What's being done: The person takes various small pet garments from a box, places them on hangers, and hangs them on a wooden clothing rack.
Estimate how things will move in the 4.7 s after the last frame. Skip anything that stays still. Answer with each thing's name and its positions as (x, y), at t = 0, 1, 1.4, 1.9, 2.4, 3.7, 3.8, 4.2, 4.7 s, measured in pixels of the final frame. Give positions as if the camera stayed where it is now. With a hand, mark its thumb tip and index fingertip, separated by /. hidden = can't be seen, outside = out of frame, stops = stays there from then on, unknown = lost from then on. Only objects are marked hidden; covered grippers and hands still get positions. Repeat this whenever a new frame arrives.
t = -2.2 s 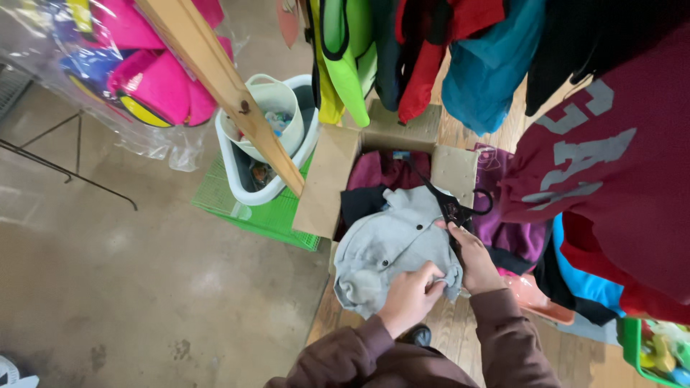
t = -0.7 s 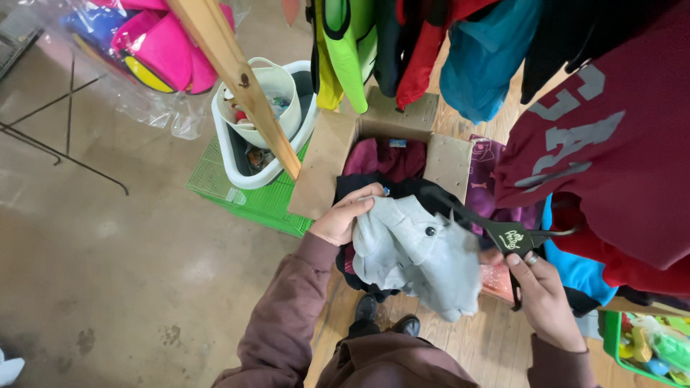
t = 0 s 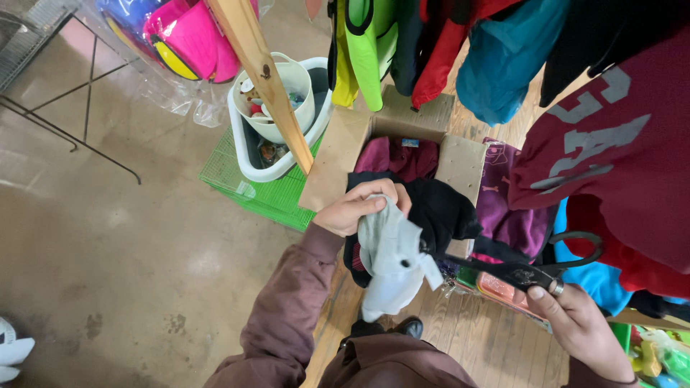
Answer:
grey buttoned pet shirt: (392, 257) (398, 249) (396, 257) (384, 276) (378, 274) (391, 256) (394, 258) (400, 263) (408, 271)
black plastic hanger: (523, 276) (512, 278) (489, 267) (486, 267) (463, 204) (417, 205) (416, 207) (423, 200) (431, 235)
left hand: (384, 201)/(389, 211) (401, 192)/(406, 201) (419, 230)/(416, 215) (400, 232)/(408, 237) (393, 206)/(403, 204) (357, 211)/(365, 218) (356, 212)/(363, 219) (359, 214)/(364, 224) (363, 226)/(370, 229)
right hand: (533, 291)/(522, 302) (516, 294)/(496, 296) (491, 287)/(493, 318) (585, 272)/(491, 259) (401, 288)/(396, 272) (484, 292)/(498, 290) (490, 286)/(505, 280) (500, 303)/(516, 298) (510, 298)/(527, 306)

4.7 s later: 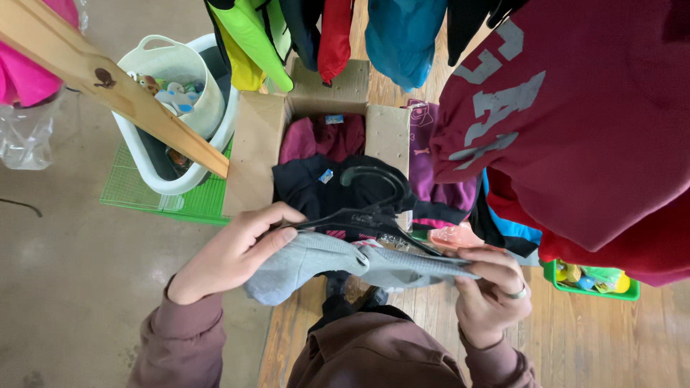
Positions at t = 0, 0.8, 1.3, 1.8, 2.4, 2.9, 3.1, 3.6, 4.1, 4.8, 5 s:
grey buttoned pet shirt: (350, 265) (370, 267) (374, 265) (372, 270) (376, 269) (372, 283) (371, 290) (359, 274) (375, 281) (368, 270) (373, 268)
black plastic hanger: (367, 221) (404, 225) (404, 234) (388, 247) (382, 245) (375, 254) (374, 256) (383, 239) (368, 225) (388, 245) (381, 228)
left hand: (292, 230)/(302, 230) (321, 245)/(326, 248) (354, 242)/(365, 226) (353, 248)/(379, 233) (333, 234)/(371, 237) (342, 250)/(375, 248) (353, 255)/(373, 255) (359, 240)/(369, 241) (347, 228)/(341, 238) (358, 238)/(362, 244) (358, 229)/(347, 241)
right hand: (453, 265)/(469, 269) (489, 258)/(496, 256) (480, 275)/(488, 271) (460, 274)/(467, 268) (485, 270)/(491, 260) (480, 298)/(477, 283) (480, 311)/(479, 302) (452, 303)/(441, 306) (495, 279)/(481, 284) (469, 281)/(471, 271) (470, 300)/(498, 282)

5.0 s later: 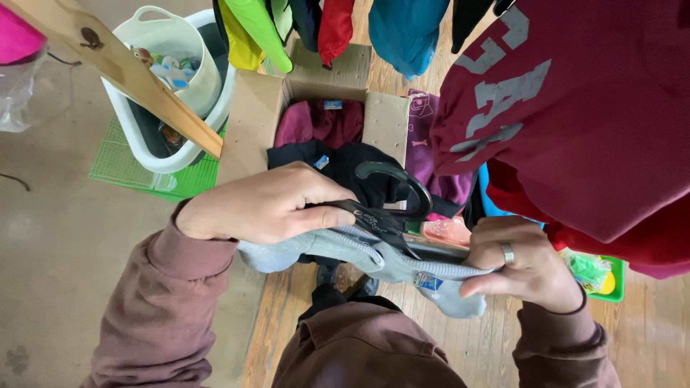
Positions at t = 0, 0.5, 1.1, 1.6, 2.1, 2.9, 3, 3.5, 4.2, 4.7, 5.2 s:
grey buttoned pet shirt: (367, 261) (413, 268) (398, 216) (402, 198) (391, 178) (354, 152) (360, 156) (359, 161) (344, 137) (375, 162) (429, 155)
black plastic hanger: (377, 221) (402, 251) (417, 183) (416, 158) (420, 113) (403, 105) (409, 102) (405, 102) (385, 66) (401, 60) (508, 46)
left hand: (354, 221)/(341, 232) (368, 244)/(358, 253) (339, 210)/(362, 176) (343, 146)/(364, 135) (330, 127)/(344, 110) (300, 87)/(318, 78) (304, 103)/(325, 86) (329, 109)/(342, 95) (294, 69)/(310, 60) (319, 47)/(338, 41) (320, 29)/outside
right hand: (463, 298)/(492, 282) (472, 259)/(468, 254) (454, 206)/(466, 221) (471, 181)/(465, 151) (454, 141)/(454, 146) (427, 115)/(440, 147) (432, 112)/(444, 145) (430, 112)/(445, 132) (449, 123)/(449, 119) (449, 134)/(450, 148) (530, 160)/(549, 85)

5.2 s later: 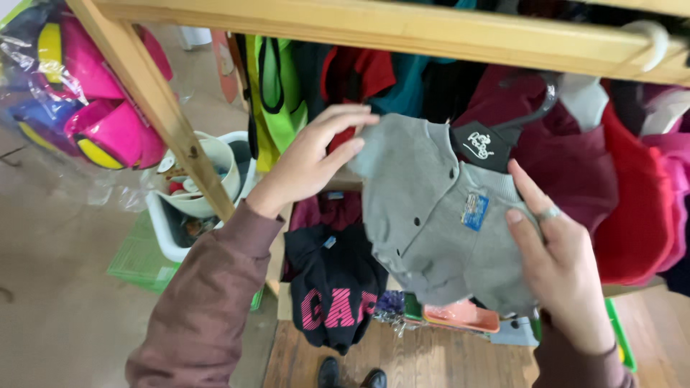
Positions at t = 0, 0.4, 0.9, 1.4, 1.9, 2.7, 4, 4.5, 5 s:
grey buttoned pet shirt: (442, 216) (480, 212) (469, 233) (476, 218) (479, 215) (479, 211) (539, 211) (511, 198) (511, 198)
black plastic hanger: (481, 145) (547, 140) (592, 103) (566, 97) (593, 90) (562, 72) (583, 113) hidden hidden
left hand: (363, 141)/(379, 120) (410, 153)/(431, 145) (606, 112)/(606, 78) (590, 92)/(610, 70) (632, 93)/(632, 50) (586, 75)/(590, 14) (524, 160)/(557, 132) (342, 234)/(350, 225) (327, 268)/(331, 260)
right hand: (512, 213)/(511, 167) (540, 220)/(561, 178) (541, 198)/(558, 145) (529, 186)/(546, 142) (534, 190)/(543, 151) (533, 185)/(537, 131) (606, 207)/(617, 169) unknown

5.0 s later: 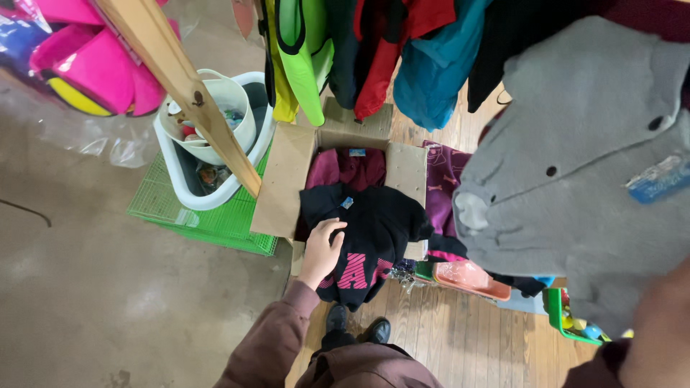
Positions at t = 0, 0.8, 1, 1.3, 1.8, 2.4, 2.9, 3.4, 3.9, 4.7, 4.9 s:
left hand: (342, 232)/(346, 225) (353, 235)/(361, 226) (365, 219)/(371, 205) (363, 229)/(374, 209) (346, 211)/(355, 193) (341, 215)/(350, 195) (345, 215)/(353, 194) (349, 214)/(357, 194) (345, 215)/(346, 194) (349, 215)/(357, 206) (354, 200)/(363, 191)
right hand: (599, 321)/(574, 305) (443, 238)/(439, 205) (466, 220)/(448, 197) (496, 234)/(472, 208) (485, 233)/(466, 210) (490, 240)/(471, 216) (493, 242)/(467, 214) (488, 242)/(465, 216) (462, 243)/(443, 223) outside outside

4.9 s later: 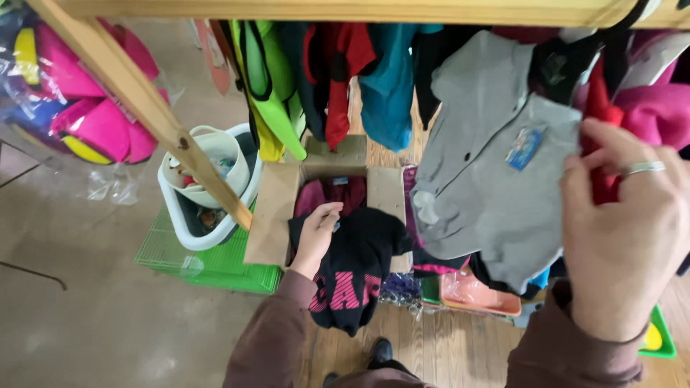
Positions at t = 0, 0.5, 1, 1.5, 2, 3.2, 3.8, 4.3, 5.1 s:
grey buttoned pet shirt: (496, 162) (492, 173) (503, 182) (498, 170) (483, 163) (495, 157) (477, 185) (399, 241) (374, 228)
black plastic hanger: (561, 67) (561, 67) (549, 62) (549, 46) (551, 44) (568, 49) (519, 89) (375, 182) (331, 185)
left hand: (335, 214)/(342, 205) (352, 175)/(362, 169) (393, 127)/(407, 120) (486, 76)/(507, 31) (531, 32)/(548, 9) (554, 39)/(570, 14) (507, 70)/(514, 71) (361, 179)/(363, 178) (317, 195)/(316, 189)
right hand: (581, 157)/(587, 123) (560, 152)/(584, 125) (589, 160)/(606, 150) (588, 148)/(599, 140) (547, 145)/(565, 130) outside/(665, 3) (573, 60)/(586, 75) (409, 238)/(399, 228) (408, 196)/(418, 189)

